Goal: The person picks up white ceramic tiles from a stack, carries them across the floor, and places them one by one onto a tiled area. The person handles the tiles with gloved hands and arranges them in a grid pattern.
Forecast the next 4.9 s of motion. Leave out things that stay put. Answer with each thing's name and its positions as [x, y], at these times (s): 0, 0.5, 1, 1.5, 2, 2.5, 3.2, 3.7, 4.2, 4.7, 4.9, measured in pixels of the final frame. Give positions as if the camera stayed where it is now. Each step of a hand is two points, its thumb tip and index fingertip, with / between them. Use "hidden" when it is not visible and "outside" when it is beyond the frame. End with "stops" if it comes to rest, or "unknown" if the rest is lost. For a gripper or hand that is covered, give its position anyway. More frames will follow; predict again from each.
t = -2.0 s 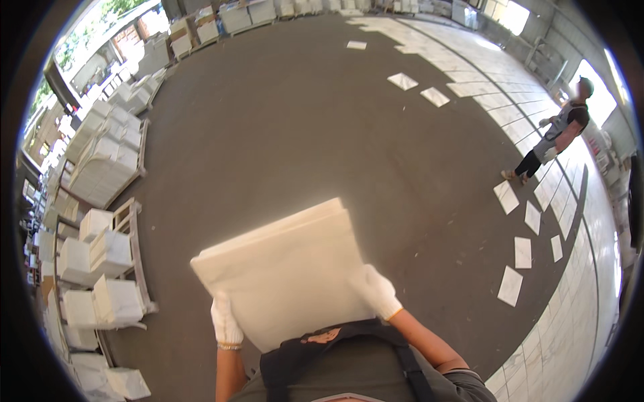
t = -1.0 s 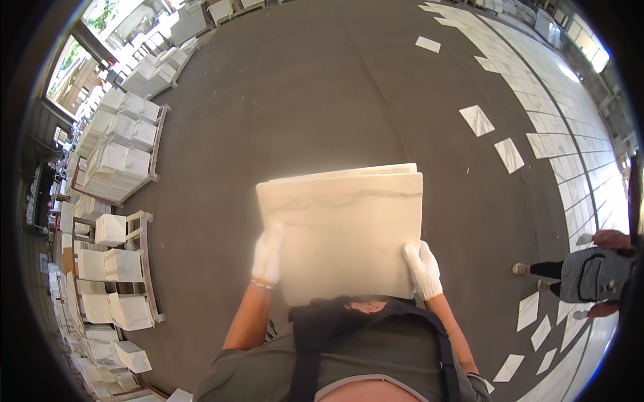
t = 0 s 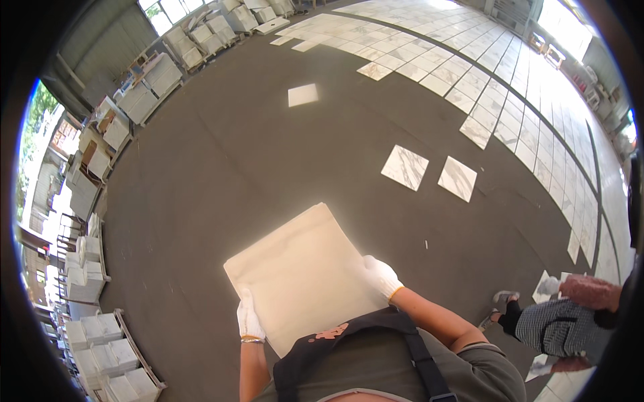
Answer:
white marble tile with a long grey vein: [300, 281] [296, 177] [314, 140] [318, 145] [323, 164] [324, 167] [323, 160] [319, 152] [314, 162] [319, 169] [319, 176]
stack of white tiles: [300, 279] [297, 182] [313, 150] [319, 155] [323, 173] [325, 176] [325, 167] [323, 161] stops
left hand: [243, 290]/[257, 289] [255, 166]/[263, 178] [283, 133]/[286, 143] [301, 135]/[301, 144] [305, 157]/[303, 166] [303, 170]/[299, 174] [309, 150]/[303, 151] [299, 154]/[299, 160] [293, 162]/[297, 166] [314, 167]/[314, 164] [310, 178]/[314, 177]
right hand: [348, 267]/[362, 265] [335, 170]/[344, 185] [344, 132]/[351, 147] [341, 143]/[342, 154] [341, 159]/[345, 168] [338, 166]/[346, 172] [341, 145]/[346, 149] [328, 142]/[332, 143] [333, 160]/[332, 158] [344, 174]/[343, 173] [340, 172]/[341, 175]

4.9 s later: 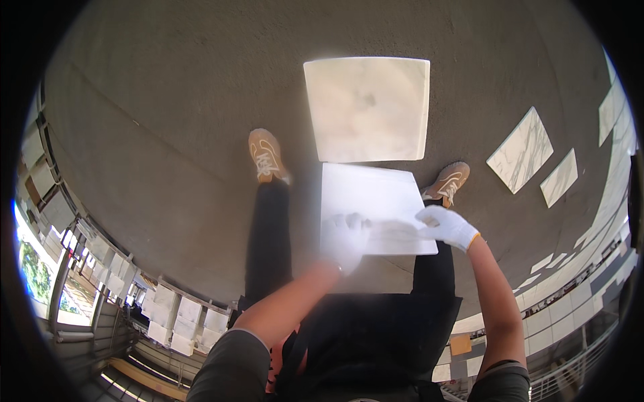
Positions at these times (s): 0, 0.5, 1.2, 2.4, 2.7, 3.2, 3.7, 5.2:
white marble tile with a long grey vein: [372, 209] [372, 209] [369, 212] [374, 213] [393, 209] [392, 207] [366, 209] [375, 212]
cream marble tile with a dark blotch: [369, 109] [369, 108] [340, 106] [342, 112] [324, 109] [216, 71] [216, 49] [216, 49]
pale white tile with faint veins: hidden hidden [411, 104] [411, 104] [411, 104] [411, 104] [411, 104] [378, 122]
right hand: [426, 227]/[424, 213] [406, 127]/[427, 120] [380, 124]/[388, 124] [361, 168]/[363, 168] [328, 185]/[331, 175] [211, 128]/[222, 114] [276, 97]/[281, 78] [409, 149]/[416, 147]

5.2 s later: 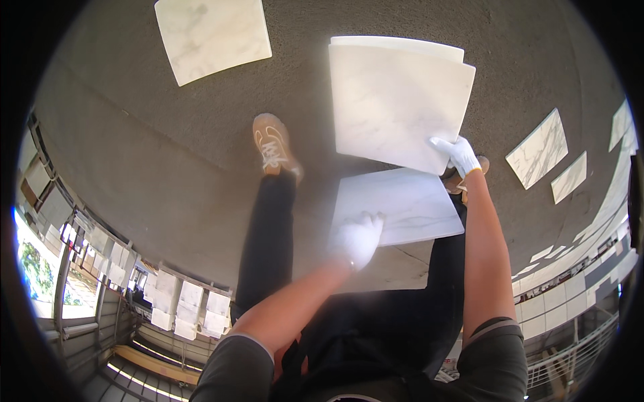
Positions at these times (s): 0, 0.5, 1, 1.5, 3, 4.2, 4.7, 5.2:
white marble tile with a long grey vein: [395, 208] [384, 215] [379, 217] [407, 220] [74, 243] hidden hidden hidden
pale white tile with faint veins: [399, 109] [383, 121] [409, 135] [622, 257] [553, 226] hidden hidden hidden
left hand: [367, 234]/[375, 214] [382, 228]/[382, 216] [384, 229]/[385, 227] [365, 260]/[363, 242] [75, 269]/[77, 242] unknown
right hand: [432, 140]/[437, 138] [400, 160]/[404, 155] [431, 175]/[427, 164] [588, 325]/[599, 301] [520, 282]/[524, 270] unknown

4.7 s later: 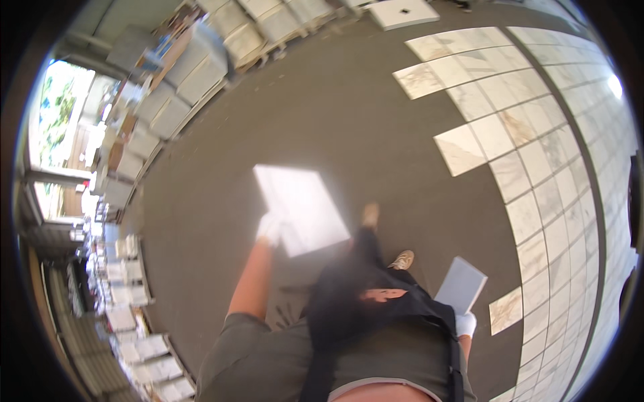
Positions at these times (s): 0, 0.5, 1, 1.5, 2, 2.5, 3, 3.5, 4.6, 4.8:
white marble tile with a long grey vein: [302, 209] [319, 115] [317, 75] [338, 49] [349, 21] [370, 20] [384, 35] [393, 45] [399, 52] [397, 54]
pale white tile with faint veins: [461, 287] [472, 235] [461, 183] [456, 135] [420, 130] [425, 103] [430, 106] [433, 112] [434, 118] [435, 119]
left hand: [285, 216]/[286, 215] [303, 123]/[303, 124] [304, 77]/[304, 77] [326, 49]/[327, 49] [338, 17]/[339, 17] [361, 15]/[362, 16] [377, 31]/[375, 31] [386, 41]/[386, 42] [389, 47]/[390, 48] [387, 47]/[388, 48]
right hand: [455, 318]/[457, 313] [472, 254]/[474, 250] [463, 194]/[465, 194] [457, 145]/[460, 147] [421, 134]/[424, 140] [423, 104]/[427, 111] [427, 108]/[430, 111] [431, 113]/[435, 117] [432, 119]/[436, 122] [433, 120]/[438, 123]

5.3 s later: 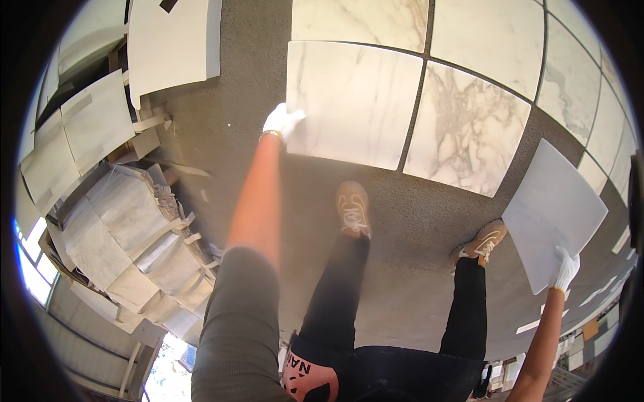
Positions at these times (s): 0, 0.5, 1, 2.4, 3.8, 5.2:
left hand: [302, 114]/[293, 110] [305, 114]/[288, 112] [298, 121]/[281, 121] [316, 153]/[282, 138] [408, 63]/[406, 55] [482, 191]/[482, 187]
right hand: [561, 248]/[565, 240] [560, 249]/[565, 241] [560, 250]/[564, 244] [561, 246]/[565, 241] [557, 247]/[561, 240] [565, 232]/[566, 224]

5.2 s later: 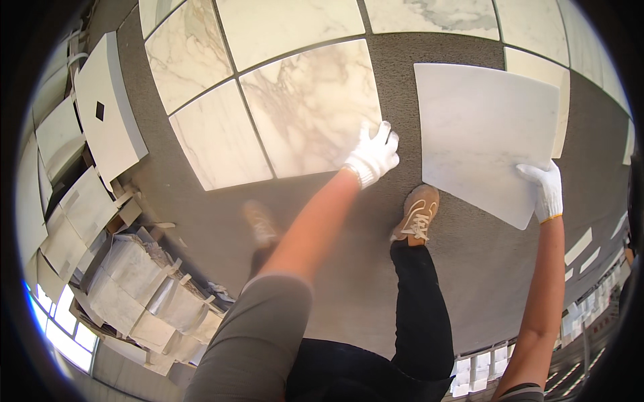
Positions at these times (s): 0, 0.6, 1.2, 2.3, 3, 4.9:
pale white tile with faint veins: [486, 139] [488, 137] [492, 135] [491, 138] [489, 140] [463, 119]
left hand: [385, 161]/[388, 156] [388, 162]/[390, 157] [269, 148]/[260, 138] [292, 134]/[260, 129] [290, 142]/[261, 137] [403, 104]/[397, 79]
right hand: [522, 166]/[522, 156] [528, 168]/[525, 156] [533, 168]/[531, 157] [524, 174]/[525, 162] [519, 172]/[519, 162] [480, 178]/[480, 146]

